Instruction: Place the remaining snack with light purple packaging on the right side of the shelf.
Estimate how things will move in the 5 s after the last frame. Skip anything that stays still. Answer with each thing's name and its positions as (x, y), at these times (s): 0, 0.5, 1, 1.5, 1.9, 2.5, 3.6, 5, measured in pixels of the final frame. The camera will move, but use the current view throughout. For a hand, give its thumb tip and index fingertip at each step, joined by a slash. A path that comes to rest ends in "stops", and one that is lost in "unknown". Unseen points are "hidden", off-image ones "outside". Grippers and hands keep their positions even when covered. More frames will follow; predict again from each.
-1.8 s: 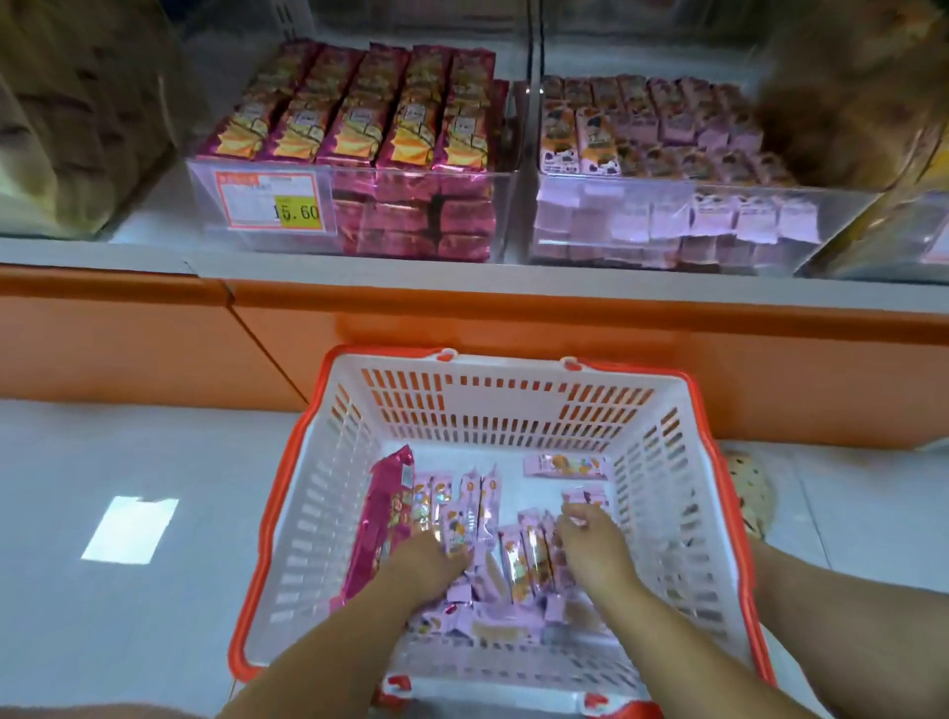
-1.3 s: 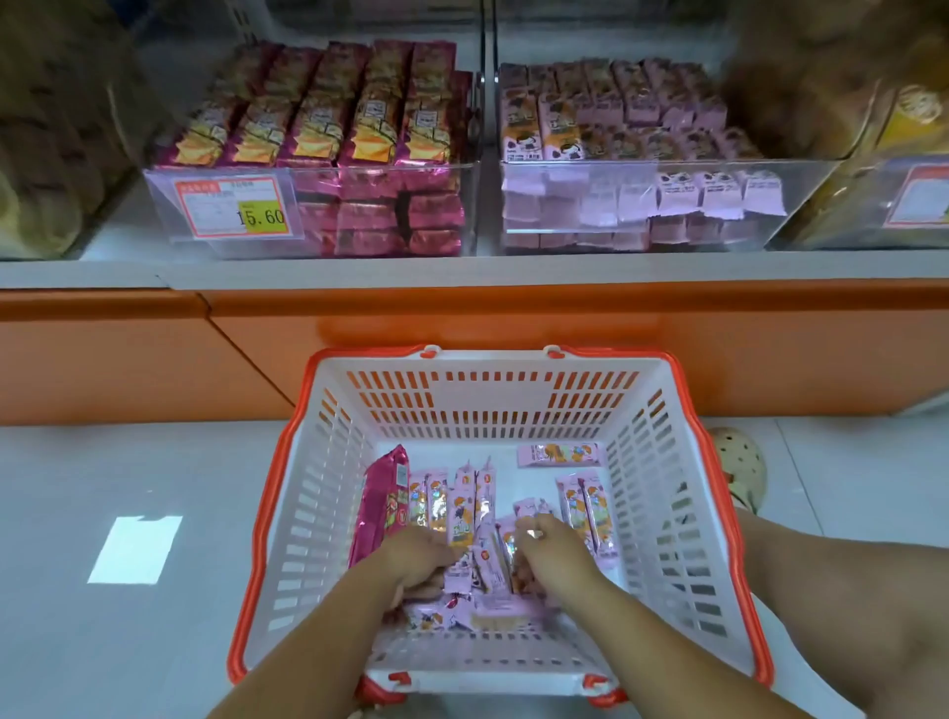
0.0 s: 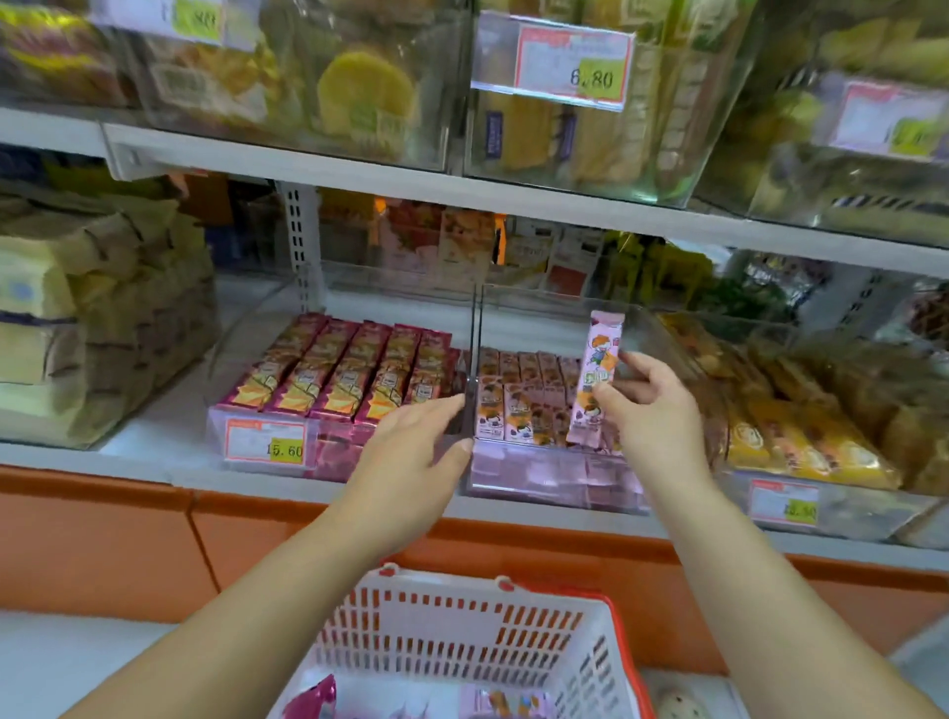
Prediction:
light purple snack bar: (596, 379) (546, 412) stops
light purple snack bar: hidden hidden hidden hidden outside outside (595, 398) (574, 420)
left hand: (466, 430)/(462, 378) (461, 441)/(470, 385) (404, 572)/(421, 537) outside outside (411, 706)/(417, 713) (469, 453)/(456, 394) outside
right hand: (597, 382)/(614, 350) (553, 410)/(561, 396) (552, 466)/(545, 444) outside outside outside (598, 402)/(610, 387) outside

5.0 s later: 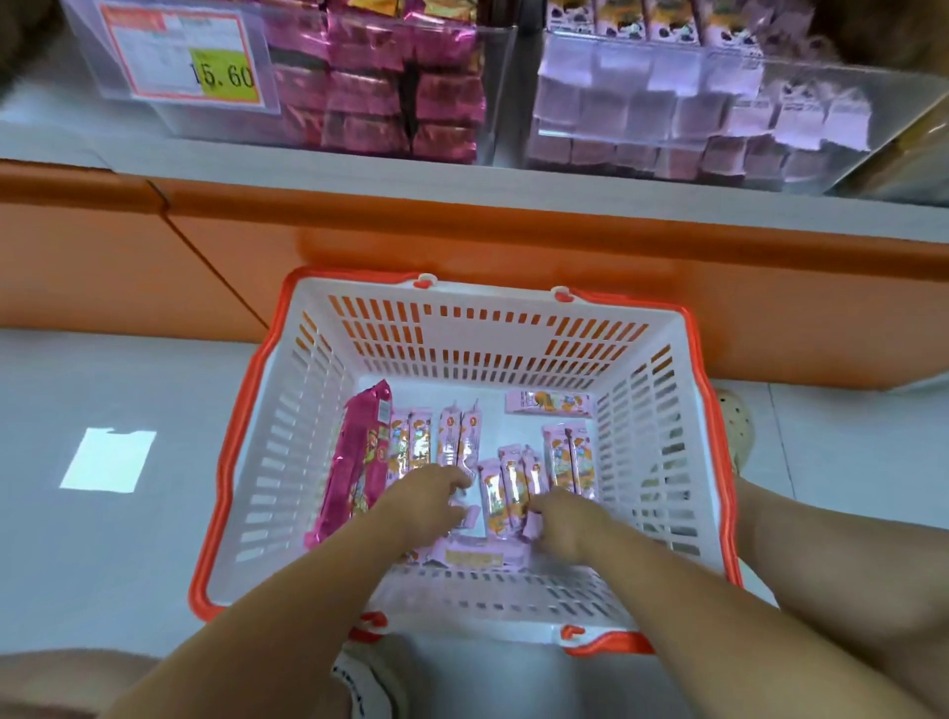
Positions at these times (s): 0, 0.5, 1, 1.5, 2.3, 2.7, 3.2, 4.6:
light purple snack bar: (534, 523) (545, 457) (571, 461) (801, 125) (765, 16) (772, 23) stops
light purple snack bar: (515, 483) (515, 483) (515, 483) (515, 483) (515, 483) (515, 483) (516, 479) (574, 477)
left hand: (463, 506)/(469, 474) (523, 505)/(521, 469) (563, 541)/(548, 490) (694, 288)/(692, 192) (534, 93)/outside (456, 314)/(476, 250) (446, 472)/(456, 450) (562, 509)/(567, 485)
right hand: (535, 544)/(526, 518) (562, 437)/(551, 410) (580, 440)/(557, 423) (772, 168)/(801, 64) (756, 6)/outside (697, 212)/(704, 155) (526, 458)/(515, 431) (593, 435)/(594, 394)

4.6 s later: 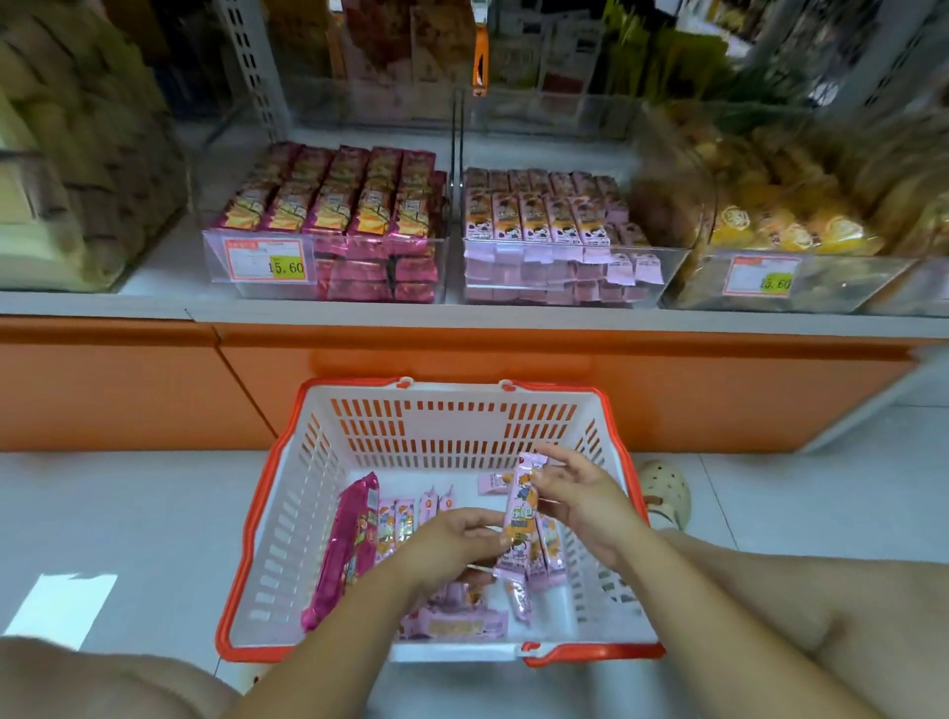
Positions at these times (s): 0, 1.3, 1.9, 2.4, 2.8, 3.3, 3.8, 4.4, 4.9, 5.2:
light purple snack bar: (520, 514) (611, 222) stops
light purple snack bar: (471, 569) (471, 569) (471, 569) (467, 558) (461, 516) (473, 474) (521, 436) (692, 185) (641, 221) (637, 228)
left hand: (512, 538)/(516, 522) (456, 254)/(445, 203) (415, 460)/(423, 426) (406, 552)/(411, 529) (439, 487)/(436, 502) (453, 444)/(458, 452) (504, 396)/(513, 407) (637, 232)/(645, 207) (613, 239)/(623, 219) (615, 238)/(622, 219)
right hand: (530, 480)/(530, 452) (629, 218)/(619, 217) (520, 440)/(509, 417) (455, 588)/(471, 582) (456, 526)/(470, 517) (464, 505)/(477, 475) (513, 452)/(522, 430) (683, 179)/(711, 143) (637, 190)/(658, 192) (639, 211)/(653, 195)

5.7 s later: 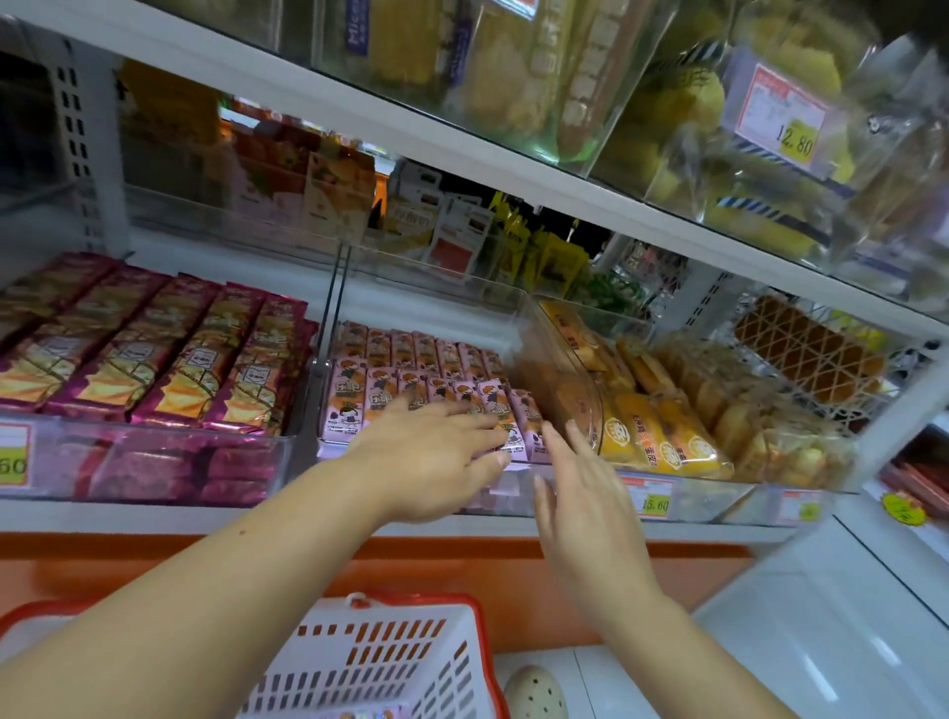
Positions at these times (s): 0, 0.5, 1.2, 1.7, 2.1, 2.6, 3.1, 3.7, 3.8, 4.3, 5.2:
light purple snack bar: hidden hidden outside outside outside outside (330, 663) (389, 307) (374, 312) (359, 331) (359, 331)
left hand: (509, 451)/(516, 422) (400, 588)/(420, 549) outside outside outside outside (306, 558)/(324, 548) (345, 371)/(337, 300) (336, 370)/(327, 296) (306, 397)/(300, 328) outside
right hand: (541, 468)/(546, 417) (502, 590)/(496, 559) outside outside outside outside outside/(341, 650) (379, 302)/(399, 300) (366, 306)/(383, 311) (406, 294)/(407, 283) outside

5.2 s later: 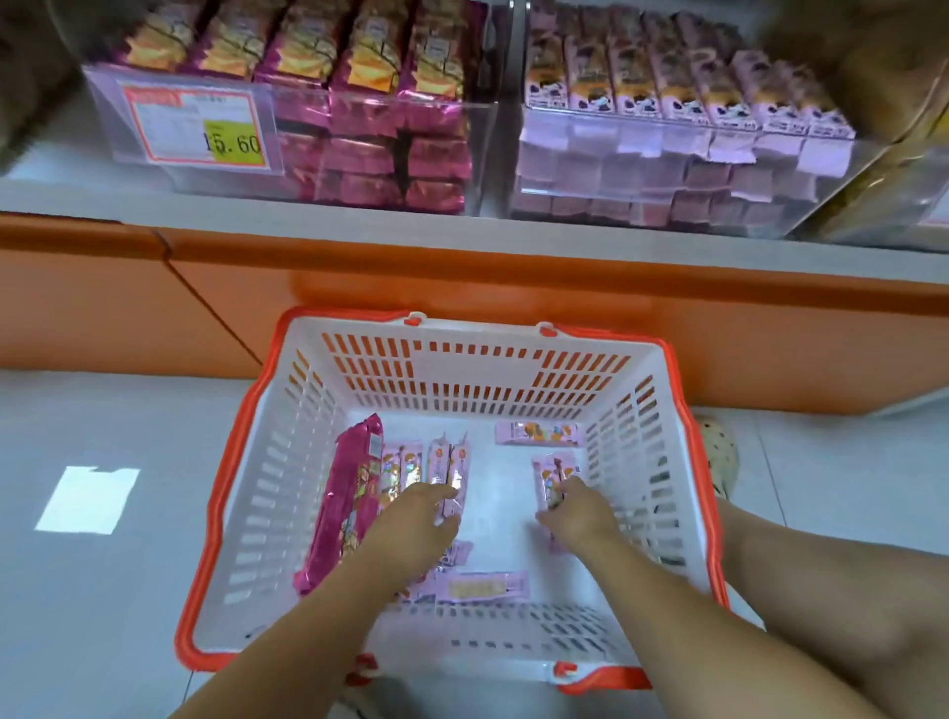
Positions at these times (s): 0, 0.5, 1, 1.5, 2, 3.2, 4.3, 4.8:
light purple snack bar: (547, 489) (507, 477) (488, 479) (515, 449) outside outside stops
light purple snack bar: (569, 470) (569, 470) (569, 470) (569, 470) (569, 470) (569, 470) (488, 482) (502, 494)
left hand: (455, 513)/(457, 486) (450, 478)/(454, 480) (470, 437)/(475, 446) (494, 377)/(508, 392) outside (453, 392)/(468, 338) (454, 434)/(465, 442) (475, 442)/(488, 448)
right hand: (536, 515)/(556, 497) (494, 504)/(516, 497) (474, 529)/(498, 495) (503, 493)/(524, 454) outside (560, 377)/(546, 339) (476, 519)/(488, 484) (484, 541)/(509, 487)

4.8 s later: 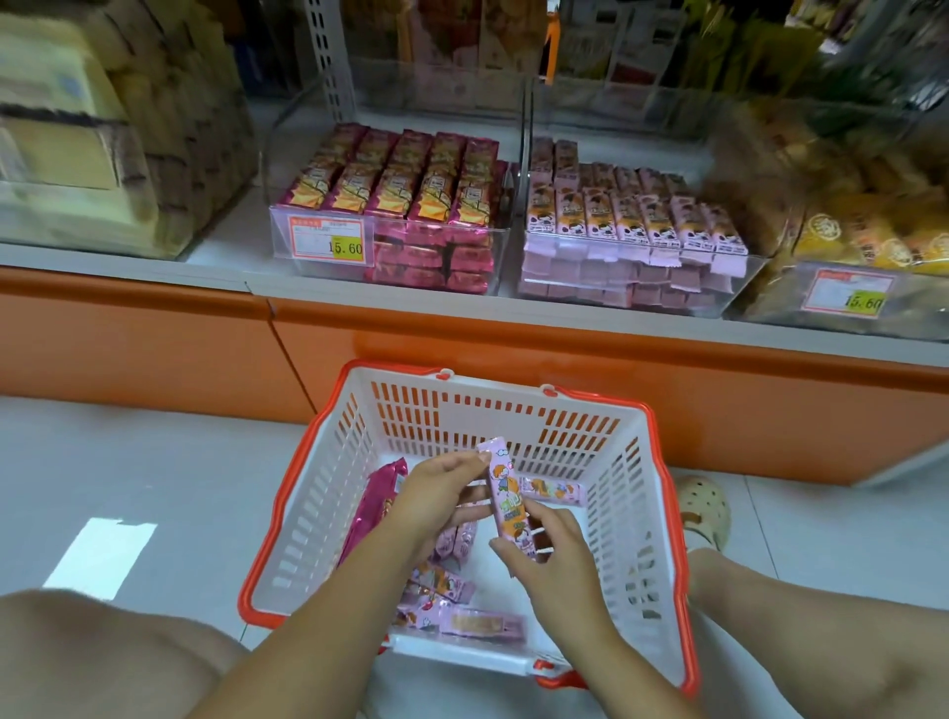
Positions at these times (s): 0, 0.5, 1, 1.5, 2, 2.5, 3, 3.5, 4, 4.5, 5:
light purple snack bar: (507, 498) (622, 217) (616, 138) (591, 169) stops
light purple snack bar: (482, 624) (482, 624) (482, 624) (482, 624) (482, 624) (473, 623) (495, 533) (520, 529) (541, 432) (643, 109) (612, 164)
left hand: (488, 460)/(498, 468) (542, 189)/(547, 170) (531, 154)/(527, 110) (520, 177)/(514, 139) (441, 498)/(446, 475) (428, 549)/(431, 537) (465, 512)/(462, 545) (489, 506)/(499, 502) (521, 404)/(533, 406) (521, 201)/(500, 186) (516, 207)/(498, 202)
right hand: (492, 537)/(512, 494) (615, 236)/(620, 227) (599, 142)/(623, 161) (634, 102)/(635, 86) (523, 518)/(521, 497) (504, 639)/(501, 621) (505, 558)/(519, 541) (532, 561)/(534, 505) (542, 472)/(542, 435) (633, 137)/(647, 132) (610, 170)/(631, 183)

